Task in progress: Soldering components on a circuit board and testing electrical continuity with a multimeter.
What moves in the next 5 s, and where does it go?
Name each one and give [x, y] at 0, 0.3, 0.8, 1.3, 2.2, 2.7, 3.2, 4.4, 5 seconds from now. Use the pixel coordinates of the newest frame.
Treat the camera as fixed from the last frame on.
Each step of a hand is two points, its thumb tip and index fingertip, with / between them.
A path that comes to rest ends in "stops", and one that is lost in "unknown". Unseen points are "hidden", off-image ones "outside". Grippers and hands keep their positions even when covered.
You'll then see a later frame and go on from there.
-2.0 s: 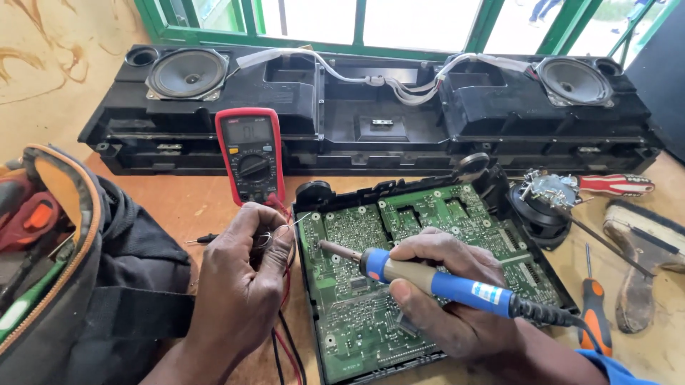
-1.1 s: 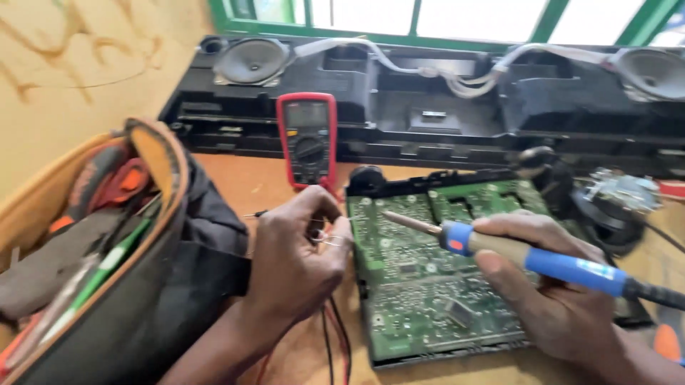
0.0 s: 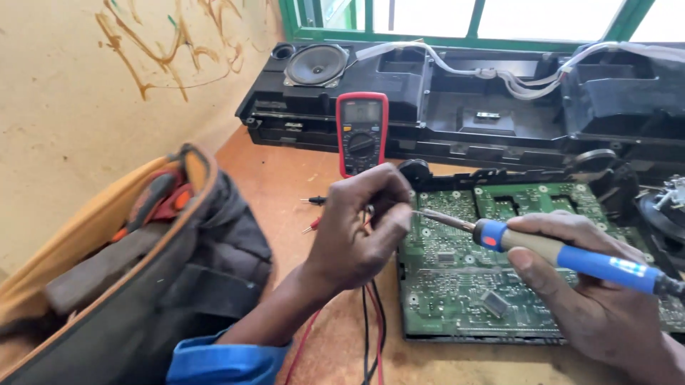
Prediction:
blue and grey soldering iron: [541, 249] [544, 244] [540, 247] [538, 250] [528, 264] [518, 281] [530, 279] outside [583, 259]
coil of solder wire: [367, 214] [360, 206] [360, 207] [366, 220] [371, 234] [370, 232] [367, 228] [378, 232] [379, 256]
left hand: [403, 207]/[404, 218] [385, 199]/[382, 210] [385, 209]/[379, 214] [381, 215]/[377, 216] [386, 222]/[381, 221] [385, 218]/[378, 219] [383, 219]/[376, 222] [428, 209]/[428, 216] [407, 231]/[398, 233]
right hand: [516, 257]/[512, 226] [520, 252]/[514, 221] [518, 256]/[513, 223] [511, 257]/[502, 231] [502, 273]/[497, 235] [490, 289]/[487, 244] [500, 284]/[506, 240] [644, 208]/[658, 189] [558, 253]/[551, 241]

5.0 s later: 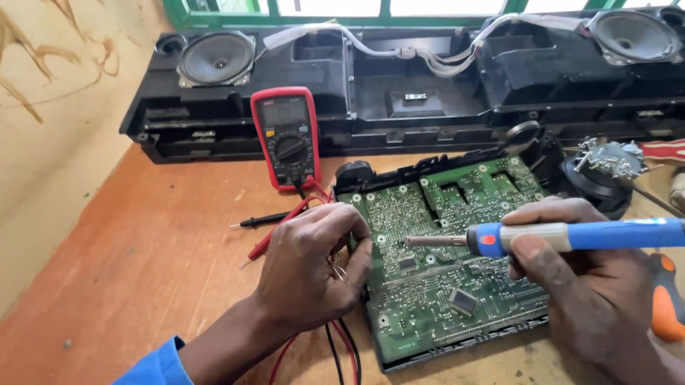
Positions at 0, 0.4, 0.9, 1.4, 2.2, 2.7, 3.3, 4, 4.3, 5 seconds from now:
blue and grey soldering iron: [546, 237] [537, 246] [532, 259] [609, 240] outside outside outside outside stops
coil of solder wire: [338, 268] [340, 273] [345, 275] [306, 257] hidden hidden outside stops
red multimeter probe: [268, 242] [268, 242] [268, 242] [268, 242] [268, 242] [268, 242] [268, 242] [224, 196] [413, 275] [361, 208]
black multimeter probe: [265, 219] [265, 219] [265, 219] [265, 219] [265, 219] [265, 219] [265, 219] [232, 205] [461, 272] outside
left hand: [368, 242]/[359, 248] [370, 245]/[363, 247] [373, 248]/[365, 251] [339, 226]/[328, 244] outside outside outside [201, 230]/[214, 213] [393, 277]/[415, 260] [382, 208]/[369, 201]
right hand: [523, 237]/[511, 222] [524, 247]/[513, 227] [513, 264]/[502, 236] [521, 247]/[522, 214] outside outside outside [512, 248]/[499, 255] [452, 318]/[415, 242] outside/[656, 101]

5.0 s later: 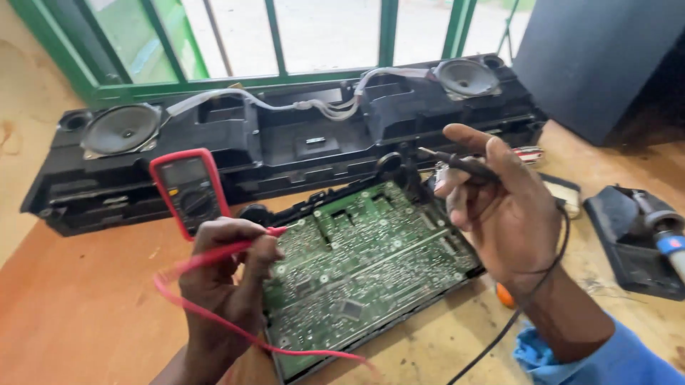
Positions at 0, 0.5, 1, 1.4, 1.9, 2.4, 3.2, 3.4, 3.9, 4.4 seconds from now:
red multimeter probe: [244, 244] [295, 296] [296, 300] [296, 292] [298, 296] [296, 299] [291, 282] [297, 281] [316, 285] [322, 282]
black multimeter probe: [466, 165] [380, 280] [383, 280] [384, 270] [382, 275] [377, 279] [420, 241] [417, 245] [413, 265] [411, 276]
left hand: [269, 241]/[258, 237] [321, 294]/[327, 275] [318, 301]/[327, 274] [314, 298]/[324, 273] [316, 303]/[325, 277] [320, 303]/[323, 271] [315, 279]/[317, 263] [314, 283]/[323, 265] [324, 294]/[346, 267] [328, 295]/[352, 264]
right hand: [499, 143]/[447, 133] [354, 279]/[339, 267] [356, 274]/[338, 260] [365, 262]/[335, 250] [362, 267]/[336, 253] [356, 272]/[329, 254] [395, 246]/[389, 233] [400, 250]/[388, 241] [389, 269]/[389, 262] [385, 277]/[389, 273]

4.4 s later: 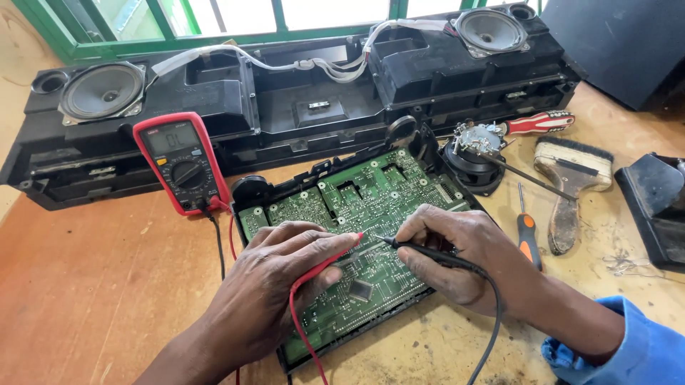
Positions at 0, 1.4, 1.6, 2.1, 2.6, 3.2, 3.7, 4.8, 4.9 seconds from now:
red multimeter probe: [330, 259] [343, 253] [342, 255] [342, 257] [343, 257] [339, 256] [342, 244] [332, 245] [331, 245]
black multimeter probe: [426, 251] [430, 258] [431, 257] [439, 257] [440, 257] [435, 259] [431, 255] [439, 238] [438, 237]
left hand: [337, 272]/[362, 239] [356, 264]/[374, 237] [359, 266]/[374, 235] [357, 267]/[376, 238] [358, 269]/[380, 238] [351, 275]/[374, 235] [360, 255]/[378, 234] [352, 247]/[373, 210] [353, 248]/[372, 215]
right hand: [398, 253]/[402, 248] [408, 255]/[412, 252] [403, 255]/[400, 248] [406, 248]/[404, 248] [402, 244]/[405, 250] [405, 249]/[406, 249] [404, 240]/[410, 247] [408, 225]/[399, 211] [407, 224]/[398, 210]

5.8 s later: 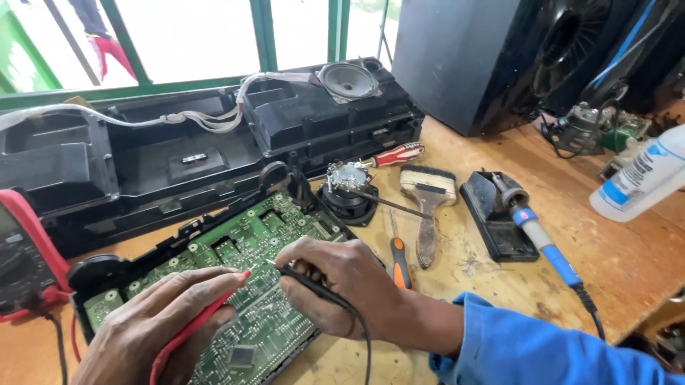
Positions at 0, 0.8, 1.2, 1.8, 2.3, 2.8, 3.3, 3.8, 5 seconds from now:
black multimeter probe: [311, 284] [325, 291] [323, 294] [324, 295] [323, 295] [323, 296] [322, 299] [321, 299] [329, 288]
left hand: [228, 314]/[250, 271] [231, 317]/[242, 291] [231, 320]/[242, 294] [233, 321]/[247, 295] [233, 323]/[248, 294] [231, 320]/[244, 297] [233, 321]/[245, 296] [234, 322]/[247, 296] [234, 316]/[247, 290]
right hand: [279, 279]/[276, 267] [297, 292]/[301, 288] [294, 296]/[296, 293] [294, 296]/[296, 293] [293, 296]/[298, 297] [295, 297]/[299, 298] [292, 301]/[298, 303] [290, 303]/[296, 304] [296, 287]/[296, 283]

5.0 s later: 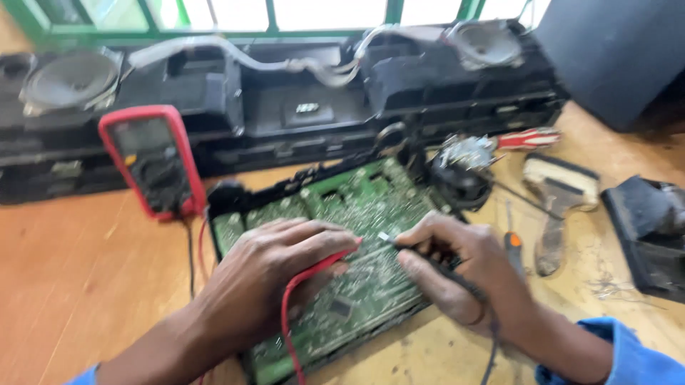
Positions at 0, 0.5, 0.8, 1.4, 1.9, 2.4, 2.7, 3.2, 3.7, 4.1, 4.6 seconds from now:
red multimeter probe: [326, 261] [340, 245] [340, 246] [341, 247] [342, 247] [342, 247] [342, 249] [341, 249] [341, 248] [340, 252] [307, 282]
left hand: [346, 269]/[358, 247] [361, 251]/[369, 237] [360, 251]/[370, 237] [362, 255]/[374, 229] [365, 256]/[377, 229] [364, 257]/[375, 228] [366, 275]/[376, 230] [364, 255]/[377, 230] [363, 257]/[378, 231] [369, 299]/[378, 232] [327, 285]/[348, 251]

